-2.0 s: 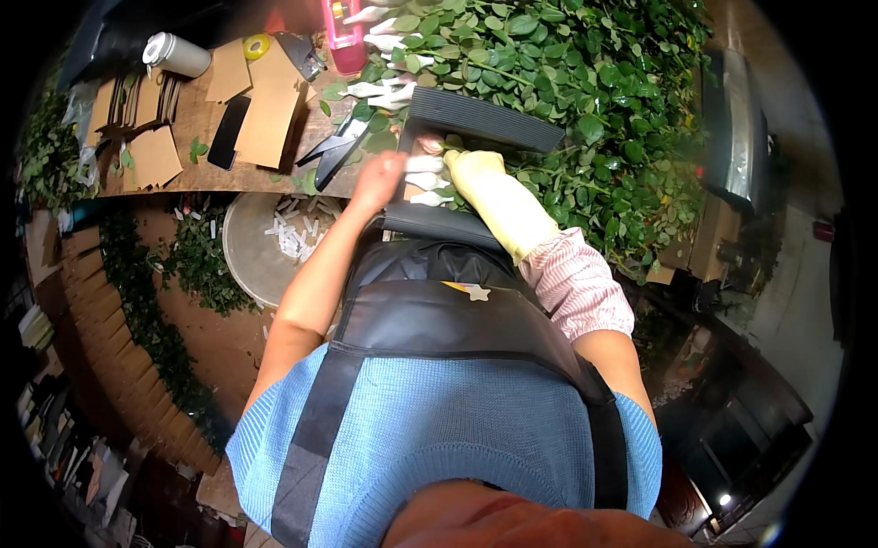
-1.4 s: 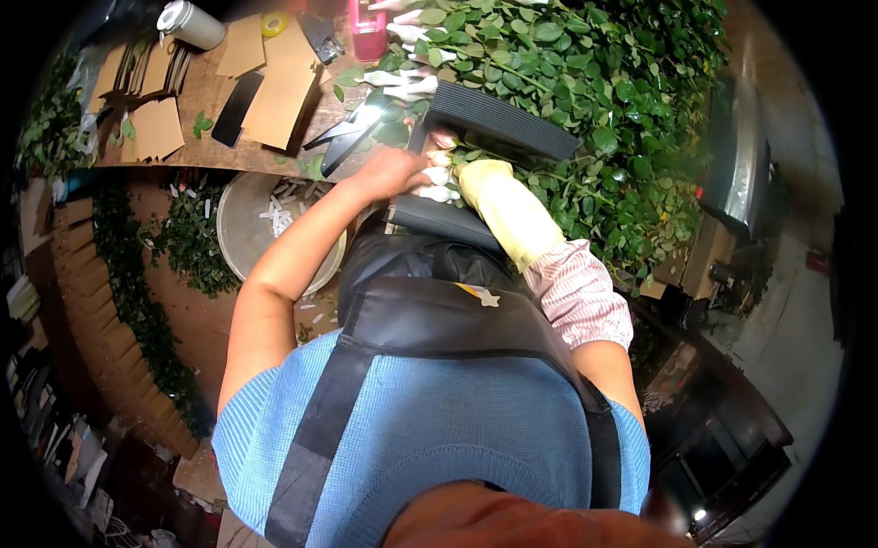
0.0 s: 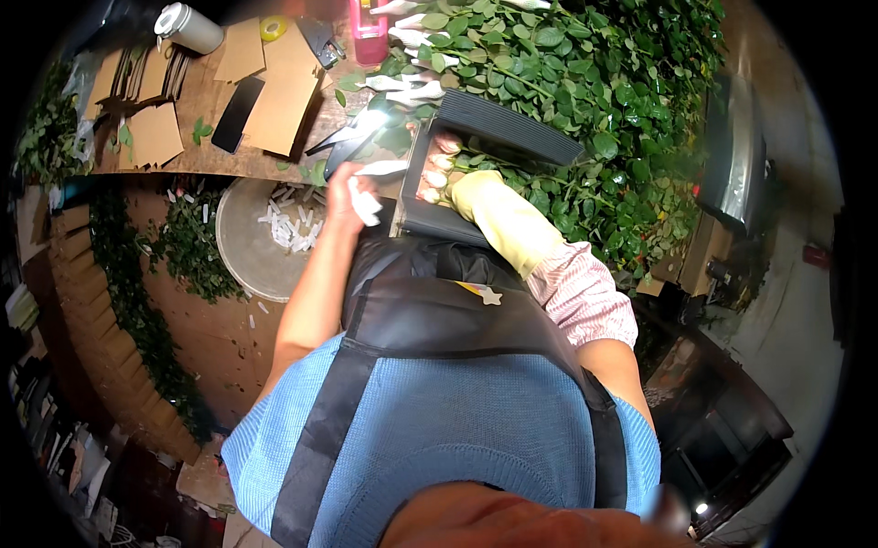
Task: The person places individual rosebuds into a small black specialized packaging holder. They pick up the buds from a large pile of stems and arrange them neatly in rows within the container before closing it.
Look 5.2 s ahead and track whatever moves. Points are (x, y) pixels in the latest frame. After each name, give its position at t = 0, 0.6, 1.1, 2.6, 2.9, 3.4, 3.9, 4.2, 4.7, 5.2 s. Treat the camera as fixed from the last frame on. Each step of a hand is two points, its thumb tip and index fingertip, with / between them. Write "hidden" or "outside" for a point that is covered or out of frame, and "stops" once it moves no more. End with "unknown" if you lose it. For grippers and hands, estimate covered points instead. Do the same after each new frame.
black corrugated sheet: hidden hidden hidden hidden hidden hidden hidden hidden (506, 92) (502, 122)
left hand: (361, 167)/(360, 181) (428, 200)/(424, 148) (436, 186)/(434, 150) (443, 160)/(427, 139) (438, 159)/(426, 145) (439, 157)/(418, 128) unknown
right hand: (470, 211)/(460, 199) (455, 202)/(455, 197) (445, 191)/(450, 183) (454, 169)/(461, 160) (471, 160)/(460, 139) (449, 158)/(450, 149) (502, 196)/(503, 160) (493, 194)/(488, 154) (524, 188)/(523, 196) (462, 206)/(468, 198)

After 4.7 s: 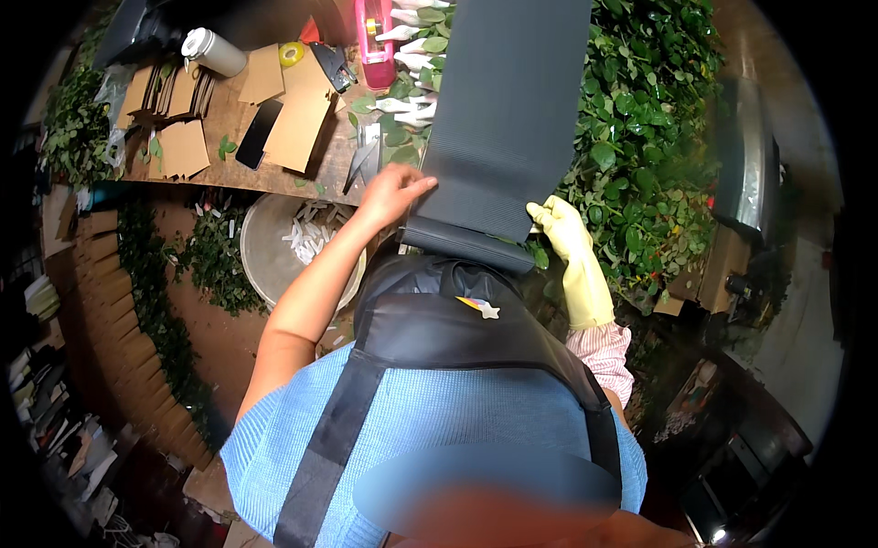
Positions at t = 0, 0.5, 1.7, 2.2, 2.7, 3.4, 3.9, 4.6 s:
black corrugated sheet: (505, 110) (508, 137) (491, 123) (501, 120) (495, 136) (521, 113) stops
brown cardboard piece: hidden hidden (306, 126) (318, 93) (451, 188) (452, 190) (450, 186) (460, 174)
left hand: (431, 184)/(417, 184) (437, 183)/(417, 185) (474, 201)/(481, 164) (477, 207)/(490, 170) (461, 205)/(472, 178) (438, 198)/(447, 190) (433, 198)/(438, 189) (435, 220)/(453, 182)
right hand: (529, 203)/(529, 211) (470, 224)/(476, 215) (310, 136)/(302, 123) (341, 85)/(356, 86) (459, 192)/(457, 191) (466, 195)/(477, 215) (584, 138)/(585, 133) (591, 255)/(588, 247)

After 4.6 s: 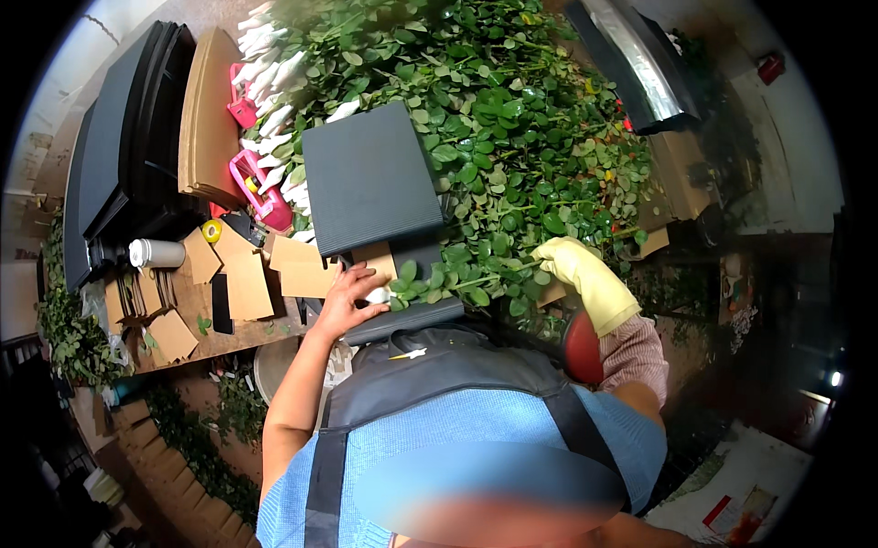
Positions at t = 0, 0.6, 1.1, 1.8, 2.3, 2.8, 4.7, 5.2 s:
leafy rose stem: hidden (466, 129) (486, 86) (460, 268) (456, 264) hidden hidden hidden
leafy rose stem: hidden hidden hidden (472, 114) (476, 104) (448, 259) (451, 259) hidden
left hand: (382, 309)/(379, 272) (384, 312)/(384, 296) (384, 310)/(382, 295) (385, 312)/(376, 271) (377, 296)/(374, 283) (381, 295)/(364, 258) (374, 279)/(368, 256) (380, 273)/(370, 246)
right hand: (536, 258)/(531, 251) (482, 121)/(472, 120) (559, 134)/(548, 106) (513, 260)/(512, 253) (523, 110)/(515, 96) (481, 252)/(499, 247) (497, 127)/(493, 105) (606, 126)/(599, 120)

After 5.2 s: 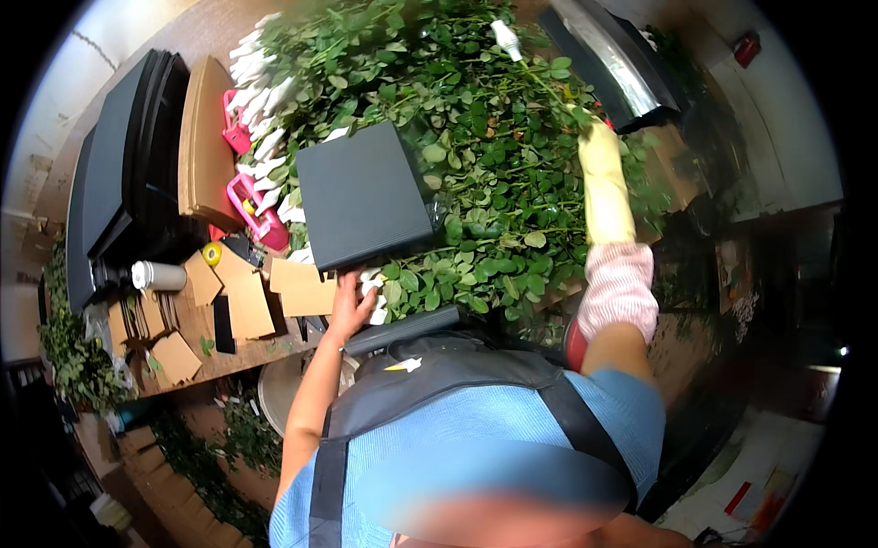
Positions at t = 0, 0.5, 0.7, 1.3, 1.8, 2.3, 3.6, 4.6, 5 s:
leafy rose stem: (556, 96) (431, 242) (398, 260) (388, 261) (386, 262) (386, 262) (410, 255) stops
white mesh bud sleeves: hidden hidden hidden (371, 269) (366, 271) (300, 307) (306, 316) (301, 377) hidden
left hand: (376, 288)/(365, 263) (380, 286)/(367, 270) (380, 287)/(365, 274) (350, 271)/(357, 277) (358, 271)/(355, 276) (312, 288)/(313, 303) (318, 304)/(326, 316) (312, 368)/(307, 374) (385, 319)/(357, 283)
right hand: (583, 126)/(576, 121) (467, 229)/(459, 219) (422, 262)/(412, 242) (389, 268)/(399, 254) (387, 273)/(394, 255) (392, 282)/(398, 264) (397, 293)/(399, 285) (412, 313)/(408, 311) (404, 311)/(403, 306)

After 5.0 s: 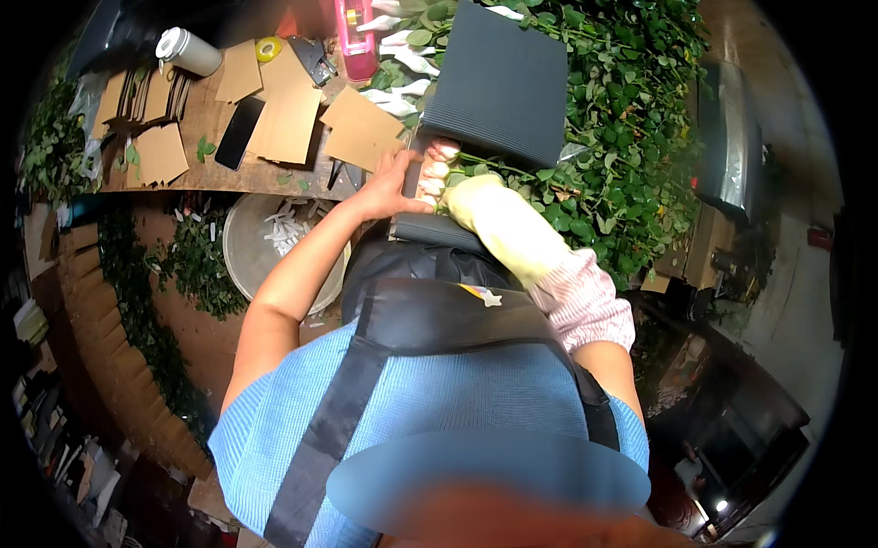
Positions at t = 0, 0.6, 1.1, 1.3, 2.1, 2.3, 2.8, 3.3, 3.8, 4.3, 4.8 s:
black corrugated sheet: (497, 101) (497, 101) (497, 101) (497, 101) (497, 101) (497, 101) (497, 101) (497, 101) (497, 101) (470, 193) (470, 172)
left hand: (431, 208)/(422, 156) (429, 197)/(426, 159) (429, 196)/(425, 159) (427, 196)/(424, 159) (432, 181)/(423, 164) (430, 182)/(422, 161) (437, 163)/(426, 144) (433, 164)/(425, 147) (435, 163)/(422, 144) (411, 156)/(412, 141) (453, 206)/(477, 159)
right hand: (458, 212)/(456, 205) (445, 191)/(451, 194) (436, 167)/(438, 172) (440, 172)/(447, 171) (461, 176)/(465, 162) (445, 167)/(454, 158) (454, 168)/(455, 163) (451, 165)/(446, 153) (579, 128)/(570, 109) (490, 200)/(489, 159) (467, 228)/(463, 203)

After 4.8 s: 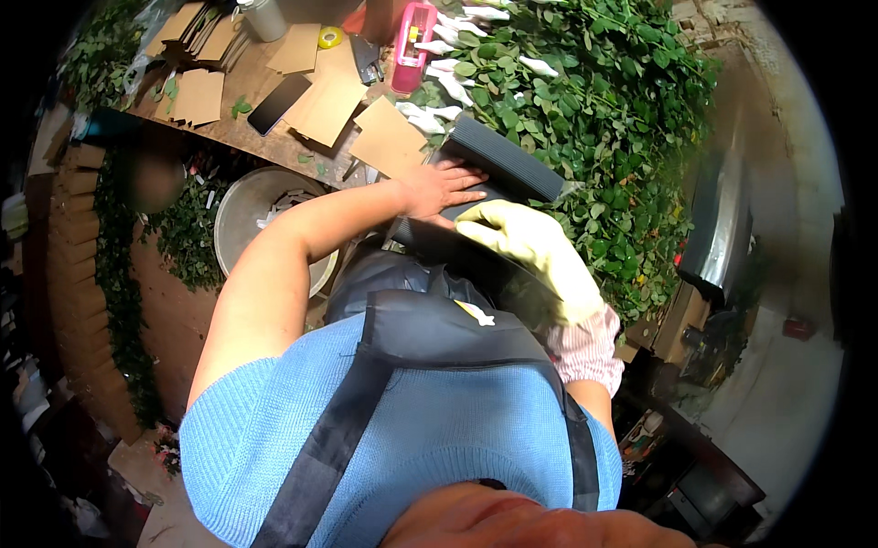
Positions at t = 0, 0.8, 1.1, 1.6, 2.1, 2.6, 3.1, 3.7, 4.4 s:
black corrugated sheet: (480, 196) (511, 179) (480, 213) (488, 200) stops
brown cardboard piece: (386, 152) (392, 129) (413, 143) (452, 197) (459, 200) (468, 200) (494, 200) stops
leafy rose stem: hidden hidden hidden hidden hidden (575, 148) (531, 234) (506, 260) (506, 260)
left hand: (453, 229)/(486, 192) (480, 217)/(504, 204) (459, 234)/(483, 202) (420, 199)/(440, 170) (433, 206)/(438, 200) (425, 203)/(435, 196) (432, 224)/(451, 171) (420, 223)/(429, 208) (421, 225)/(454, 177)
right hand: (466, 245)/(466, 224) (402, 151)/(417, 121) (430, 157)/(437, 147) (462, 195)/(467, 207) (514, 168)/(505, 164) (602, 182)/(605, 168) (571, 255)/(571, 245) (567, 221)/(564, 202) (594, 269)/(593, 258)

